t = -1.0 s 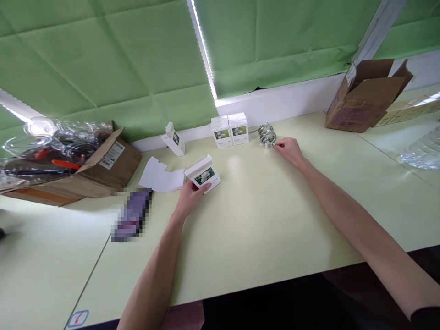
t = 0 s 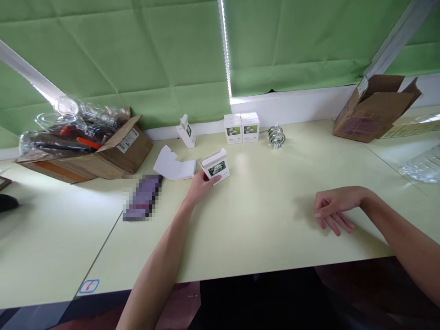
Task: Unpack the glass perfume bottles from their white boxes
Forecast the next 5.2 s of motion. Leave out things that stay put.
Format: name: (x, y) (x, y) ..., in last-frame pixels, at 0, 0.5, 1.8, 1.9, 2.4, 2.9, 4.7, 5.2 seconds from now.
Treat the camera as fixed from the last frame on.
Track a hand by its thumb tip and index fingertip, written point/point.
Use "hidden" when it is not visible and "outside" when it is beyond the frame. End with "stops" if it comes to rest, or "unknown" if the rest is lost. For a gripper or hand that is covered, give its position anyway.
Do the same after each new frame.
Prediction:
white perfume box with dark green label: (216, 168) (227, 170) (232, 179) (230, 178) (217, 167) (217, 163) (192, 130) (195, 133)
white cardboard insert: hidden hidden (255, 168) (258, 165) (264, 159) (256, 171) (249, 180) (252, 180)
left hand: (221, 176)/(217, 170) (229, 180)/(224, 172) (240, 192)/(231, 167) (238, 191)/(229, 166) (221, 180)/(214, 163) (214, 179)/(208, 167) (206, 140)/(198, 143) (263, 202)/(244, 166)
right hand: (313, 218)/(328, 230) (278, 171)/(278, 176) (262, 167)/(265, 173) (270, 159)/(273, 167) (277, 152)/(278, 157) (264, 162)/(265, 166) (258, 171)/(259, 176) (256, 170)/(255, 176)

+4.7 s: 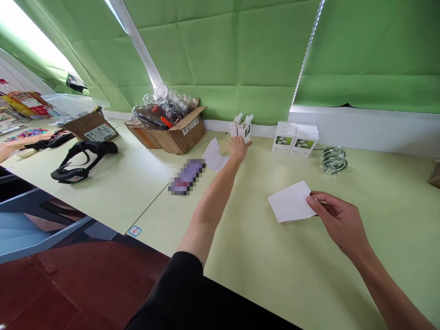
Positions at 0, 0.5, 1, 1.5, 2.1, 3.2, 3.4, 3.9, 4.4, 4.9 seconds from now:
white cardboard insert: (292, 203) (296, 204) (288, 216) (279, 217) (289, 205) (224, 150) (221, 152) (219, 156) (221, 158) (222, 159)
left hand: (253, 143)/(244, 143) (301, 234)/(289, 184) (291, 219)/(289, 200) (265, 191)/(267, 196) (274, 204)/(278, 205) (206, 153)/(211, 154) (206, 156)/(211, 158) (214, 164)/(217, 163) (217, 165)/(217, 157) (217, 166)/(219, 162)
right hand: (308, 199)/(306, 203) (306, 196)/(300, 201) (304, 196)/(295, 211) (302, 220)/(293, 214) (305, 211)/(296, 200) (299, 201)/(294, 193) (298, 202)/(292, 196) (296, 205)/(291, 198) stops

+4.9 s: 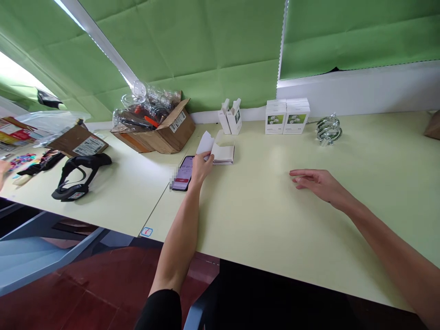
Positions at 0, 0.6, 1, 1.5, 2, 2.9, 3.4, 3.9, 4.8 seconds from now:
white perfume box with light green label: (275, 120) (275, 120) (275, 120) (275, 120) (275, 120) (275, 120) (275, 120) (274, 117) (277, 163)
left hand: (212, 157)/(214, 153) (211, 148)/(212, 150) (201, 150)/(199, 141) (204, 151)/(203, 145) (210, 150)/(208, 146) (247, 164)/(248, 165) (257, 176)/(255, 184) (255, 179)/(258, 180) (266, 178)/(261, 159)
right hand: (296, 179)/(290, 176) (297, 178)/(290, 175) (296, 178)/(290, 175) (297, 178)/(290, 176) (297, 178)/(290, 176) (295, 178)/(289, 177) (289, 148)/(283, 141) (279, 127)/(279, 111) (280, 165)/(274, 156)

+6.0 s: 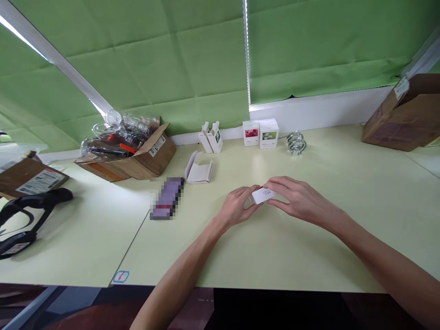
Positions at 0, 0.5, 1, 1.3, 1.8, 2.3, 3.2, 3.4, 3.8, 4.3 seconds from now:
white perfume box with light green label: (263, 195) (265, 197) (261, 190) (262, 193) (265, 196) (267, 197) (267, 194) (264, 189) (266, 195) (275, 199)
silver perfume cap: hidden hidden hidden (264, 187) (264, 188) (266, 191) (264, 189) (261, 185) (264, 191) (278, 197)
left hand: (261, 202)/(261, 189) (259, 204)/(260, 191) (255, 199)/(255, 187) (256, 201)/(256, 191) (257, 201)/(257, 191) (258, 203)/(262, 191) (256, 201)/(254, 191) (256, 199)/(250, 188) (257, 200)/(255, 189) (270, 212)/(276, 202)
right hand: (270, 200)/(264, 191) (272, 197)/(272, 201) (268, 198)/(267, 200) (272, 189)/(264, 182) (275, 185)/(271, 187) (277, 186)/(276, 187) (277, 181)/(274, 185) (275, 178)/(273, 181) (281, 187)/(274, 190) (277, 200)/(281, 205)

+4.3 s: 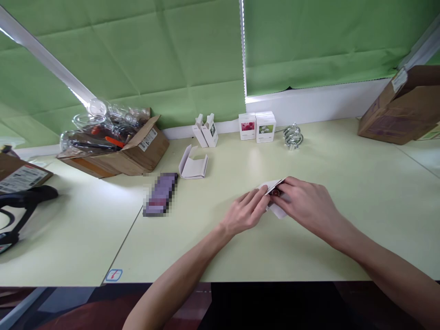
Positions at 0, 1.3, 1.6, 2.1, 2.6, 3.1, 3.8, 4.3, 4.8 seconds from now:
white perfume box with light green label: (272, 193) (256, 184) (256, 184) (256, 183) (253, 180) (250, 176) (242, 170) (238, 167) (236, 166)
silver perfume cap: (275, 192) hidden hidden hidden (272, 186) (273, 183) (275, 181) (276, 181) (280, 182)
left hand: (266, 207)/(273, 197) (262, 202)/(273, 196) (261, 201)/(273, 197) (260, 197)/(268, 196) (254, 195)/(266, 192) (250, 192)/(261, 187) (243, 187)/(254, 178) (240, 184)/(248, 175) (254, 191)/(247, 178)
right hand: (274, 194)/(278, 199) (266, 193)/(269, 195) (265, 192)/(268, 196) (264, 192)/(270, 195) (268, 189)/(265, 191) (268, 184)/(264, 186) (269, 182)/(266, 183) (271, 182)/(268, 183) (276, 182)/(280, 190)

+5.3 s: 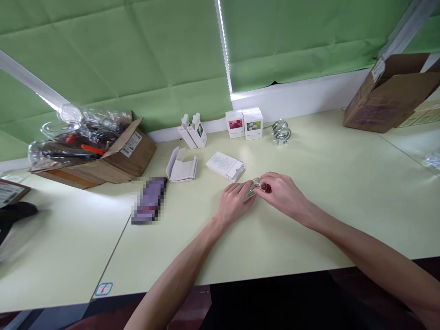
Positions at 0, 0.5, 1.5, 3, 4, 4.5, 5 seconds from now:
silver perfume cap: (265, 187) (260, 185) (286, 157) (281, 154) stops
right hand: (257, 188)/(263, 195) (256, 187)/(261, 190) (283, 161)/(282, 159) (246, 180)/(245, 182) (251, 179)/(246, 183) (248, 179)/(249, 184) (250, 174)/(246, 178)

